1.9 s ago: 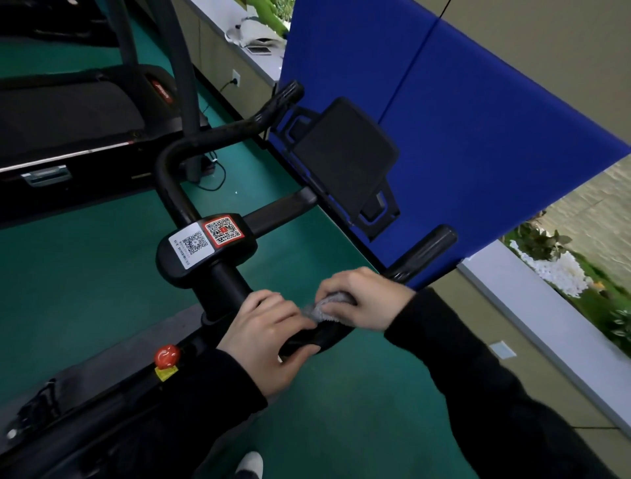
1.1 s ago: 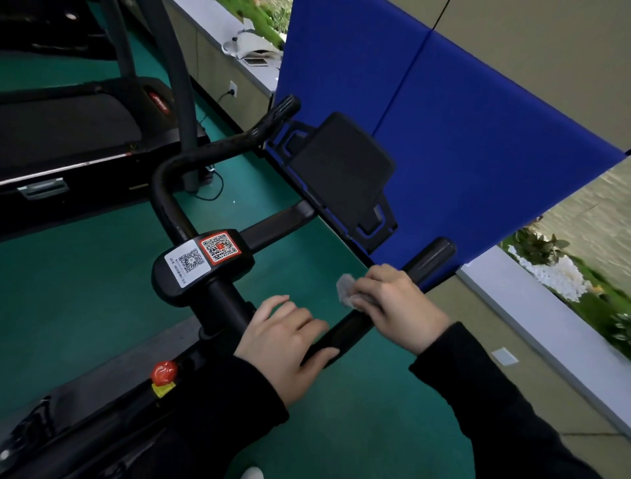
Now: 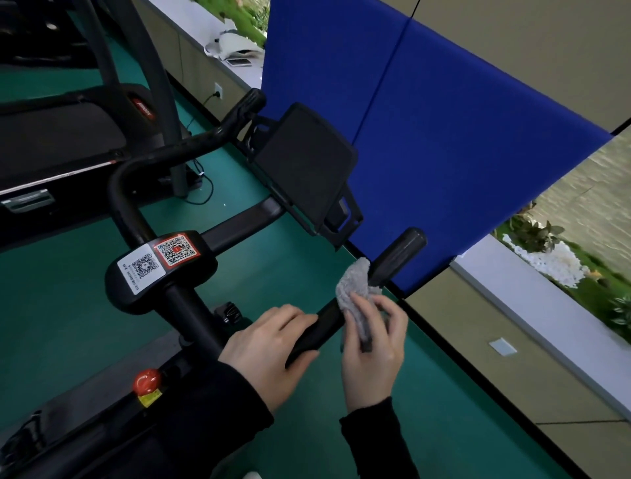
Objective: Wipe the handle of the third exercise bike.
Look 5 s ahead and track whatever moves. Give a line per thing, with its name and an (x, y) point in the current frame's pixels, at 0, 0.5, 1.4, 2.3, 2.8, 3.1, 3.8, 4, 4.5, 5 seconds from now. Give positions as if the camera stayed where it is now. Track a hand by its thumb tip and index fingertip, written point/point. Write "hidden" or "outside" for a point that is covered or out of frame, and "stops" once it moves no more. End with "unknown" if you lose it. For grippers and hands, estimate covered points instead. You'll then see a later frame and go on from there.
grey cleaning cloth: (357, 295) (379, 303) (375, 306) (363, 266) (359, 249) (344, 268) (375, 233) (393, 224) (424, 237) (396, 282)
left hand: (316, 351)/(317, 319) (336, 332)/(328, 305) (339, 332)/(338, 303) (341, 339)/(337, 305) (349, 316)/(345, 289) (351, 318)/(344, 291) (375, 290)/(369, 256) (373, 286)/(373, 255) (373, 287)/(372, 258) (371, 290)/(371, 262)
right hand: (353, 311)/(357, 294) (376, 307)/(393, 293) (388, 289)/(382, 280) (358, 281)/(358, 274) (362, 264)/(358, 261) (342, 270)/(337, 269) (384, 241)/(382, 241) (398, 234)/(395, 229) (426, 231)/(421, 223) (410, 264)/(398, 246)

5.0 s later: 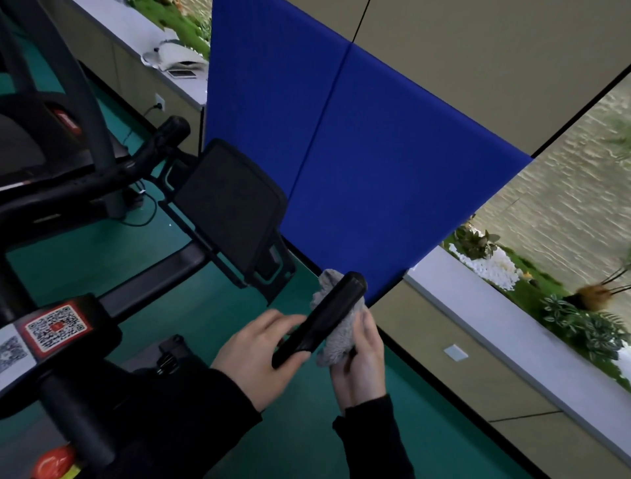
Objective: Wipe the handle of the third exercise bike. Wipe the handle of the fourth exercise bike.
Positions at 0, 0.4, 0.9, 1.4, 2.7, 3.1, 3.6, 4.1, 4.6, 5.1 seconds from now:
grey cleaning cloth: (339, 330) (323, 354) (359, 390) outside (564, 426) (503, 343) (470, 265) (443, 220) (384, 175) (334, 152)
left hand: (310, 347)/(311, 311) (309, 349)/(310, 314) (311, 360)/(308, 311) (421, 468)/(419, 421) (492, 406)/(482, 383) (446, 337)/(435, 318) (427, 275)/(415, 263) (410, 240)/(396, 229) (357, 195)/(344, 186) (316, 177)/(301, 172)
right hand: (353, 310)/(340, 289) (331, 338)/(324, 321) (362, 379)/(362, 367) (469, 476)/(476, 465) (563, 416)/(563, 406) (501, 334)/(499, 326) (469, 258)/(465, 254) (441, 214)/(438, 210) (383, 170)/(378, 166) (331, 148)/(327, 144)

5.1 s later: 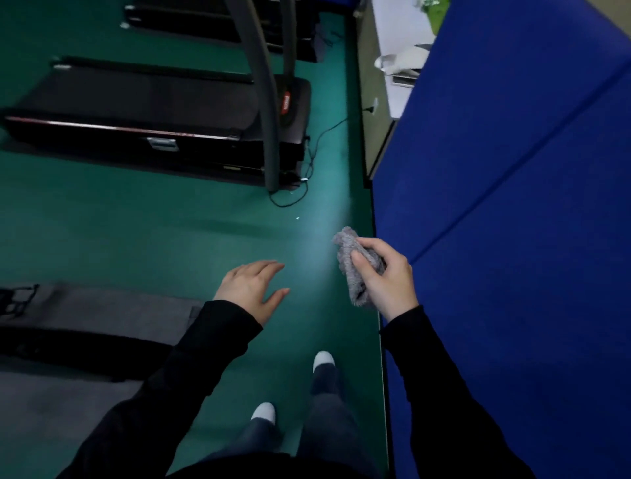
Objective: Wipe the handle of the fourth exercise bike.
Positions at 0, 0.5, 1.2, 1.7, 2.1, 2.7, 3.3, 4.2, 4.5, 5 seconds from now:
grey cleaning cloth: (355, 265) (337, 184) (243, 89) (159, 69) (128, 33) (50, 27) outside outside outside outside
left hand: (287, 284)/(282, 259) (288, 214)/(268, 199) (209, 123)/(189, 115) (143, 110)/(119, 110) (118, 65)/(90, 65) (49, 69)/(20, 76) outside outside outside outside
right hand: (353, 255)/(351, 243) (333, 176)/(329, 169) (237, 84)/(230, 77) (152, 63)/(143, 61) (120, 28)/(110, 25) (40, 24)/(28, 20) outside outside outside outside

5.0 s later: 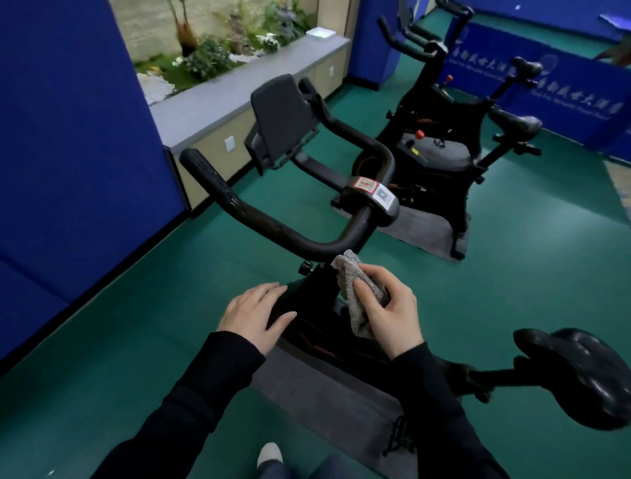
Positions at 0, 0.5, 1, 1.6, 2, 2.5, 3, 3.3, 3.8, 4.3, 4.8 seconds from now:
grey cleaning cloth: (356, 289) (331, 222) (289, 189) (180, 130) (196, 153) (217, 171) (190, 152) (187, 158) (196, 199) (171, 168) (220, 170)
left hand: (294, 307)/(286, 279) (268, 264)/(250, 245) (230, 222)/(202, 204) (212, 192)/(189, 172) (215, 199)/(191, 176) (217, 200)/(189, 175) (213, 202)/(193, 178) (220, 204)/(203, 186) (228, 207)/(217, 200) (229, 207)/(224, 202) (222, 200)/(206, 189)
right hand: (356, 281)/(351, 270) (330, 214)/(325, 206) (287, 186)/(278, 179) (190, 138)/(174, 129) (192, 147)/(188, 151) (216, 174)/(209, 167) (197, 169)/(189, 157) (194, 169)/(183, 163) (200, 190)/(196, 199) (181, 167)/(180, 170) (214, 156)/(202, 160)

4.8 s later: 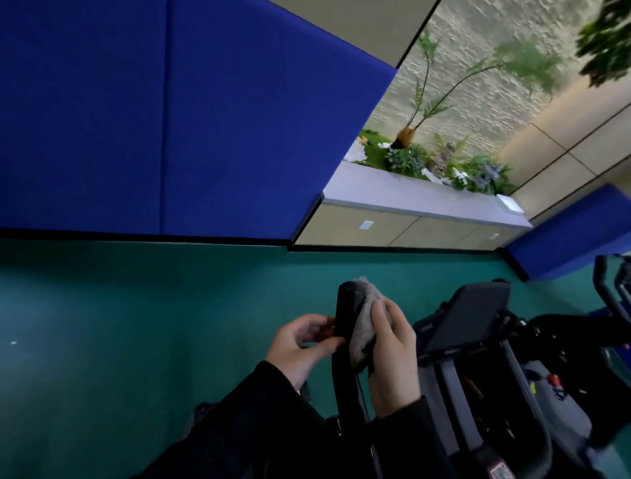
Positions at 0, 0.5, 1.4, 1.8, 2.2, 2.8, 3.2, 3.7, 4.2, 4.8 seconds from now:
grey cleaning cloth: (365, 318) (355, 358) (361, 385) (360, 391) (364, 402) (377, 454) (384, 460) (386, 437) (371, 464) (281, 427)
left hand: (339, 343)/(335, 324) (338, 345)/(331, 322) (343, 356)/(349, 335) (366, 355)/(356, 342) (368, 351)/(358, 344) (370, 349)/(358, 341) (367, 348)/(358, 339) stops
right hand: (372, 301)/(358, 293) (360, 324)/(344, 322) (353, 380)/(356, 390) (354, 384)/(358, 389) (356, 362)/(359, 372) (369, 439)/(374, 455) (378, 456)/(378, 455) (371, 441)/(375, 436) (350, 457)/(361, 456) (305, 421)/(319, 449)

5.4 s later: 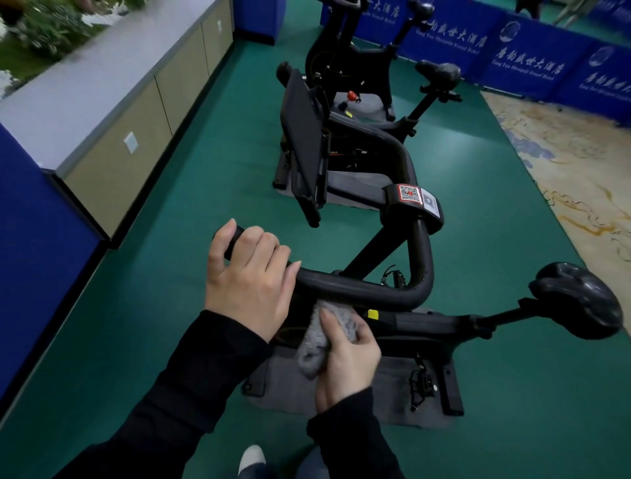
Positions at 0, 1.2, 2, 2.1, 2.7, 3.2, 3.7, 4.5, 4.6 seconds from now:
grey cleaning cloth: (321, 337) (408, 305) (412, 272) (399, 275) (390, 272) (400, 277) (423, 259) (433, 273) (430, 282)
left hand: (289, 251)/(273, 252) (340, 275)/(330, 272) (356, 284)/(337, 274) (355, 284)/(337, 274) (355, 283)/(338, 273) (356, 284)/(338, 275) (400, 296)/(379, 285) stops
right hand: (318, 311)/(332, 306) (396, 299)/(414, 296) (409, 273)/(413, 267) (399, 272)/(398, 269) (374, 274)/(375, 275) (391, 277)/(390, 278) (432, 261)/(428, 254) (433, 271)/(438, 257) (429, 279)/(430, 269)

